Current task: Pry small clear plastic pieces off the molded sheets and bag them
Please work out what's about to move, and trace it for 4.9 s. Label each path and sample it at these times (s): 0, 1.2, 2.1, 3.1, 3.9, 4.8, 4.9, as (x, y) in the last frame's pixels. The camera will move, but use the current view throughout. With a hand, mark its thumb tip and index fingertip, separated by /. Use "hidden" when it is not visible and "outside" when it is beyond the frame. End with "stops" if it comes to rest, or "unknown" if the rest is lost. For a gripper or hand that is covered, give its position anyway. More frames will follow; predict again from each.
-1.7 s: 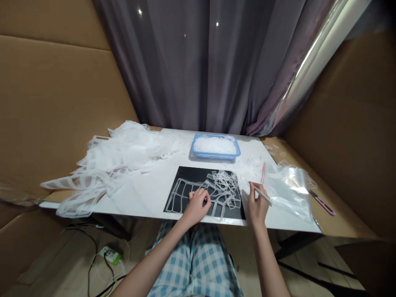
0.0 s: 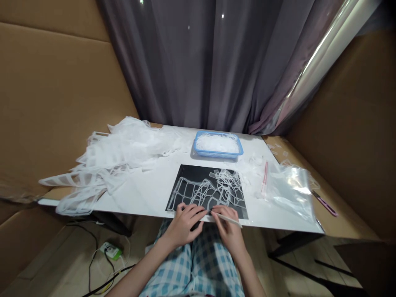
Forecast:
white pen-style craft knife: (226, 218) (228, 228) (237, 215) (247, 201) (237, 215) (249, 202) (244, 201)
left hand: (202, 221)/(209, 213) (203, 217)/(213, 210) (199, 217)/(211, 211) (217, 221)/(227, 204) stops
right hand: (215, 214)/(211, 216) (216, 217)/(212, 216) (228, 202)/(223, 197) (232, 200)/(230, 202) (229, 205)/(225, 202) (234, 197)/(232, 202) (232, 197)/(229, 202)

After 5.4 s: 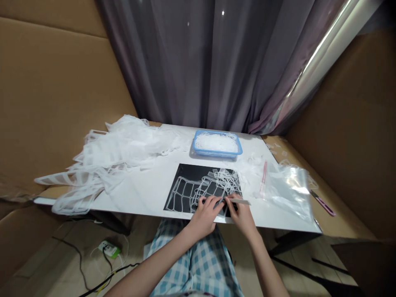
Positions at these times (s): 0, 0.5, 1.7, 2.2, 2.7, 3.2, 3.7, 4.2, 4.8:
white pen-style craft knife: (238, 200) (242, 201) (243, 200) (240, 201) (239, 199) (242, 202) (243, 203) (266, 183) (276, 182)
right hand: (227, 199)/(225, 203) (229, 200)/(227, 203) (228, 199)/(226, 201) (227, 200)/(225, 202) (228, 199)/(228, 204) (229, 201)/(227, 204) (232, 198)/(227, 196) (255, 175)/(251, 172) (259, 177)/(256, 176)

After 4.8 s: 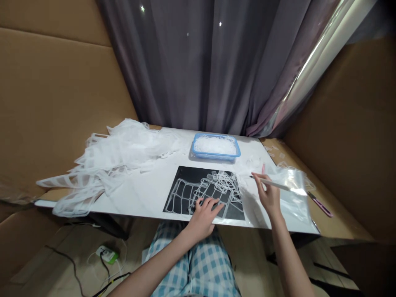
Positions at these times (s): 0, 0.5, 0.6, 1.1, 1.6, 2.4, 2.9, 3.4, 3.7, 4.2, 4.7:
white pen-style craft knife: (273, 183) (245, 211) (245, 208) (239, 213) (239, 212) (242, 222) (239, 221) (260, 194) (272, 182) (267, 196) (266, 197)
left hand: (210, 222)/(224, 206) (208, 229)/(222, 217) (209, 229)/(222, 217) (208, 225)/(219, 217) (210, 223)/(220, 216) (214, 221)/(221, 216) (213, 220)/(221, 216) (211, 220)/(221, 216) (209, 220)/(220, 216) (209, 224)/(215, 217) (194, 196)/(192, 193)
right hand: (257, 178)/(254, 178) (230, 210)/(225, 209) (230, 208)/(226, 207) (225, 213)/(222, 215) (225, 214)/(222, 215) (227, 219)/(222, 218) (226, 215)/(220, 215) (250, 184)/(245, 179) (256, 174)/(252, 173) (253, 191)/(250, 193) (252, 192)/(250, 195)

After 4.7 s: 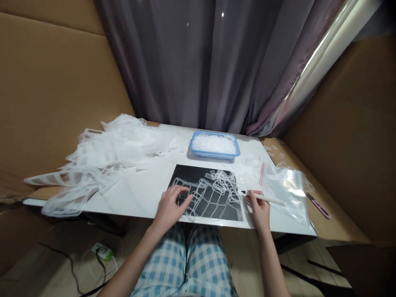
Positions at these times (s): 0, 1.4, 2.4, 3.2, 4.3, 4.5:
bunch of white scrap frames: (225, 183) (225, 183) (227, 187) (218, 185) (218, 196) (220, 198)
left hand: (191, 196)/(189, 193) (271, 128)/(272, 121) (222, 187)/(227, 180) (205, 166)/(210, 166) (220, 185)/(222, 188) (223, 192)/(228, 186)
right hand: (251, 192)/(248, 195) (259, 190)/(254, 193) (264, 195)/(268, 195) (217, 190)/(221, 178) (220, 202)/(218, 190) (225, 204)/(224, 194)

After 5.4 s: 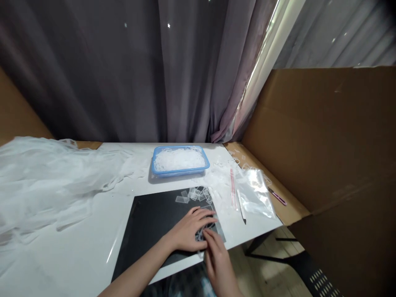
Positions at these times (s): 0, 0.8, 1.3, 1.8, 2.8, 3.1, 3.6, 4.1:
bunch of white scrap frames: (203, 234) (200, 237) (200, 234) (197, 227) (197, 227) (197, 226) (197, 219) (202, 226)
left hand: (207, 244)/(218, 225) (205, 233)/(197, 237) (203, 230)/(196, 235) (198, 221)/(190, 226) (198, 221)/(191, 226) (199, 222)/(190, 227) (204, 213)/(191, 220) (207, 231)/(202, 226)
right hand: (210, 248)/(203, 230) (208, 194)/(208, 196) (204, 192)/(201, 191) (214, 183)/(211, 184) (207, 190)/(201, 186) (206, 191)/(203, 191) (216, 212)/(215, 213) (208, 226)/(206, 226)

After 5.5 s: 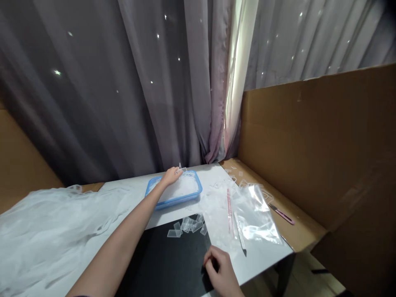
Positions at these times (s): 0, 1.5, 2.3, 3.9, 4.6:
white pen-style craft knife: (240, 235) (246, 242) (233, 235) stops
stack of clear plastic bags: (254, 214) (257, 206) (266, 213) (248, 223) (248, 223)
single clear plastic bag: hidden hidden hidden (279, 158) (224, 192)
left hand: (183, 171)/(180, 174) (248, 248)/(244, 238) (227, 235)/(230, 231) (178, 222)/(180, 222) (171, 237)/(197, 234)
right hand: (208, 261)/(206, 268) (276, 208)/(276, 218) (252, 229)/(253, 225) (273, 95)/(282, 89) (280, 103)/(319, 110)

